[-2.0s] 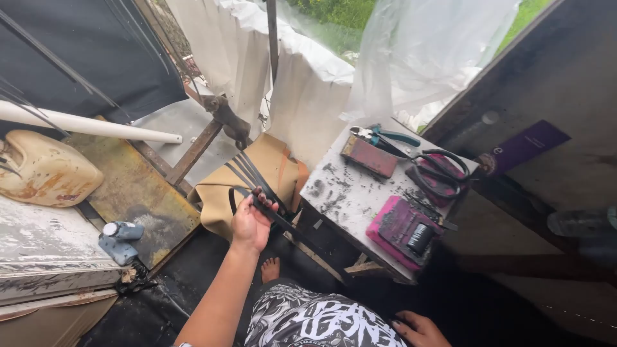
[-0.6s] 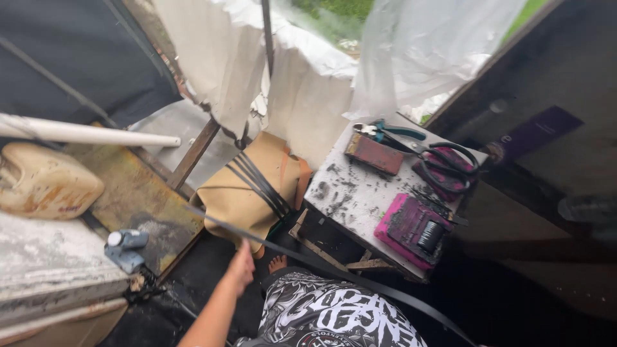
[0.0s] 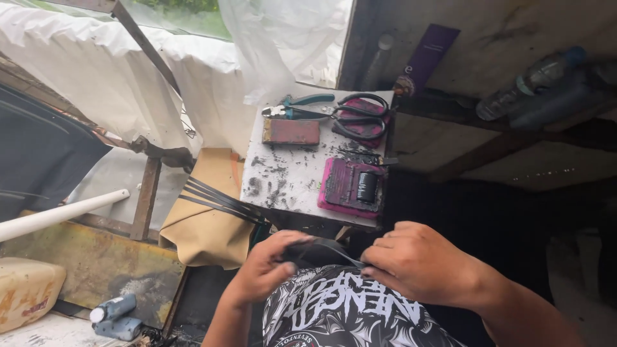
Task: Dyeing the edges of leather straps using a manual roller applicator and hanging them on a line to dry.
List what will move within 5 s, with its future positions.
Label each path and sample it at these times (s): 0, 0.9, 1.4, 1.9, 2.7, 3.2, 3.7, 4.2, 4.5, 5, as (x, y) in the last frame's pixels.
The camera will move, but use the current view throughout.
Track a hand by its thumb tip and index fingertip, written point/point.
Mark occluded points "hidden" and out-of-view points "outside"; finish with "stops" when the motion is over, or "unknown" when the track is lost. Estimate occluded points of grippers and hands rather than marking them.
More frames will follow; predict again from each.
long black leather strap: (333, 247) (369, 228) (363, 220) (357, 210) (338, 198) (286, 169) (286, 161) (305, 168) (333, 174) (372, 180)
left hand: (296, 266)/(310, 240) (351, 241)/(353, 226) (334, 231)/(340, 219) (322, 218)/(331, 208) (310, 207)/(319, 196) (240, 173)/(237, 164) (235, 152)/(234, 149) (259, 157)/(259, 158) (284, 161)/(285, 162) (318, 164)/(318, 167)
right hand: (363, 272)/(370, 266) (421, 217)/(429, 183) (407, 215)/(416, 188) (401, 210)/(408, 184) (386, 189)/(385, 180) (375, 177)/(370, 172) (364, 178)/(357, 177) (384, 180)/(378, 182) (412, 187)/(405, 189) (445, 194)/(439, 195)

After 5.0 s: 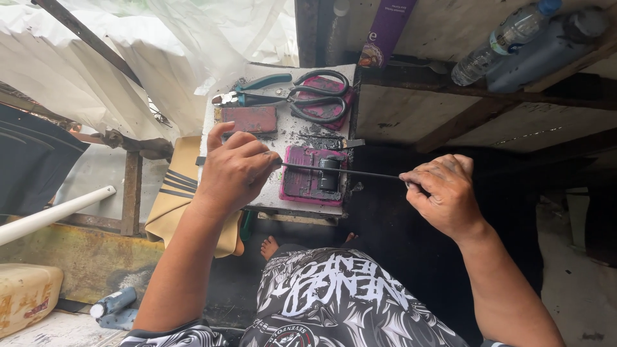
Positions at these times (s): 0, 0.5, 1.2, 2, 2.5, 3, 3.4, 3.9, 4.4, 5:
long black leather strap: (333, 171) (366, 174) (364, 183) (277, 176) (305, 178) (360, 183) (370, 196) (316, 187) (274, 173) (283, 177)
left hand: (274, 159)/(275, 163) (317, 162)/(313, 167) (345, 180)/(345, 172) (244, 173)/(243, 168) (271, 171)/(270, 171) (321, 178)/(319, 178) (333, 190)/(330, 185) (280, 182)/(286, 168) (219, 173)/(218, 164) (228, 172)/(229, 168)
right hand: (411, 178)/(404, 179) (449, 185)/(443, 187) (402, 190)/(391, 182) (338, 182)/(327, 180) (366, 182)/(356, 185) (419, 189)/(410, 189) (424, 202)/(413, 195) (371, 193)/(358, 189) (347, 180)/(330, 178) (355, 182)/(340, 182)

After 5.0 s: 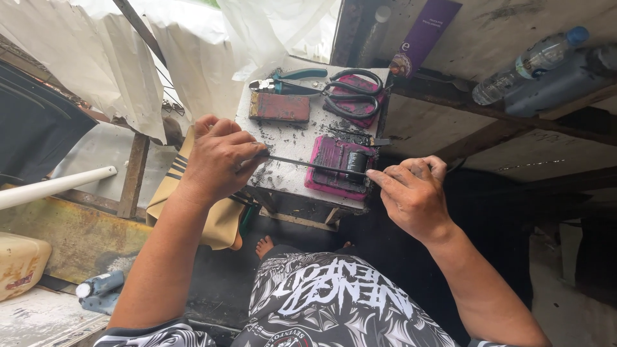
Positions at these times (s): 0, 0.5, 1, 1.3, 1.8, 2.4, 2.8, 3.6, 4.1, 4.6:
long black leather strap: (316, 166) (351, 173) (395, 183) (404, 185) (399, 184) (331, 167) (315, 165) (392, 179) (408, 181) (399, 178)
left hand: (263, 155)/(265, 151) (299, 161)/(297, 162) (340, 169)/(328, 175) (356, 175)/(344, 173) (362, 170)/(359, 163) (275, 159)/(277, 148) (265, 155)/(263, 152) (335, 169)/(331, 169) (356, 168)/(348, 164) (358, 163)/(352, 161)
right hand: (385, 179)/(371, 177) (421, 186)/(408, 186) (458, 194)/(443, 192) (464, 202)/(456, 196) (447, 192)/(431, 182) (396, 177)/(383, 173) (380, 177)/(366, 172) (454, 191)/(440, 190) (461, 195)/(454, 187) (442, 183)/(425, 174)

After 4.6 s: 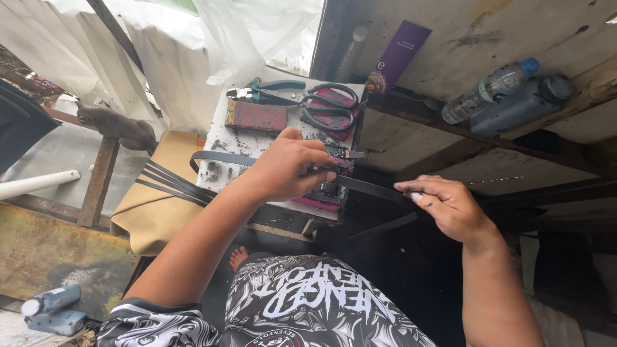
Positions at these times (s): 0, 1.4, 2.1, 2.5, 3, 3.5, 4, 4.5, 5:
long black leather strap: (374, 190) (331, 181) (392, 197) (397, 199) (384, 196) (322, 181) (311, 177) (346, 184) (394, 194)
left hand: (335, 174)/(329, 172) (264, 168)/(262, 167) (331, 184)/(327, 184) (348, 184)/(342, 180) (362, 185)/(354, 181) (246, 173)/(248, 161) (235, 161)/(236, 160) (270, 169)/(268, 170) (325, 179)/(317, 183)
right hand: (414, 196)/(399, 187) (383, 189)/(372, 188) (438, 207)/(430, 206) (435, 212)/(427, 206) (405, 202)/(389, 190) (376, 191)/(364, 188) (362, 188)/(347, 184) (392, 191)/(378, 191) (440, 204)/(423, 200)

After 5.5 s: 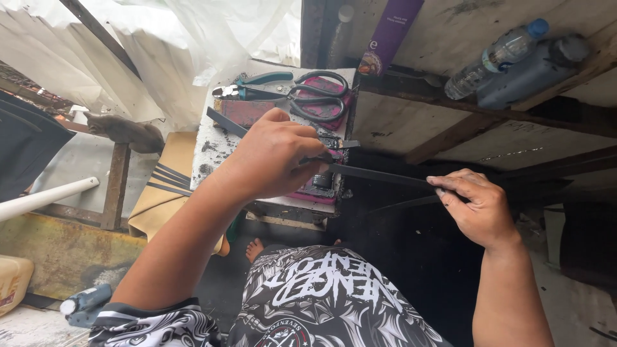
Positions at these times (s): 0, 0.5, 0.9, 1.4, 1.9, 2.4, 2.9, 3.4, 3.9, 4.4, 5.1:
long black leather strap: (400, 179) (392, 184) (374, 180) (315, 165) (303, 170) (343, 175) (386, 184) (422, 194) (433, 200) (459, 204) (454, 190)
left hand: (325, 166)/(316, 160) (341, 159)/(334, 156) (310, 168)/(307, 159) (200, 157)/(198, 147) (187, 151)/(180, 156) (223, 160)/(224, 158) (273, 159)/(266, 172) (318, 174)/(306, 179) (320, 172)/(305, 179) (349, 183)/(343, 181) (323, 169)/(319, 163)
right hand: (439, 190)/(432, 182) (427, 185)/(412, 177) (397, 185)/(386, 174) (371, 177)/(358, 172) (357, 173)/(339, 172) (389, 180)/(376, 179) (439, 193)/(423, 191) (471, 206)/(459, 202) (480, 213)/(471, 210) (520, 224)/(516, 217) (523, 217)/(520, 212)

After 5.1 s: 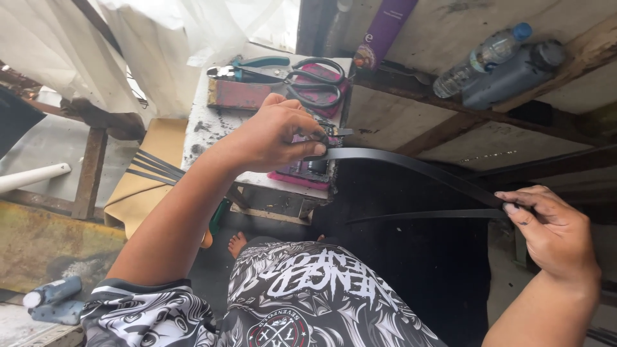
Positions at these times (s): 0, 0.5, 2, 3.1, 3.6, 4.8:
long black leather strap: (448, 178) (386, 169) (375, 166) (472, 216) (531, 261) outside
left hand: (325, 153)/(319, 148) (267, 135)/(255, 141) (252, 138)/(242, 154) (370, 181)/(357, 180) (432, 229)/(395, 213) outside
right hand: (508, 207)/(505, 202) (436, 185)/(429, 177) (420, 173)/(411, 172) (515, 232)/(507, 223) (555, 281)/(550, 270) outside

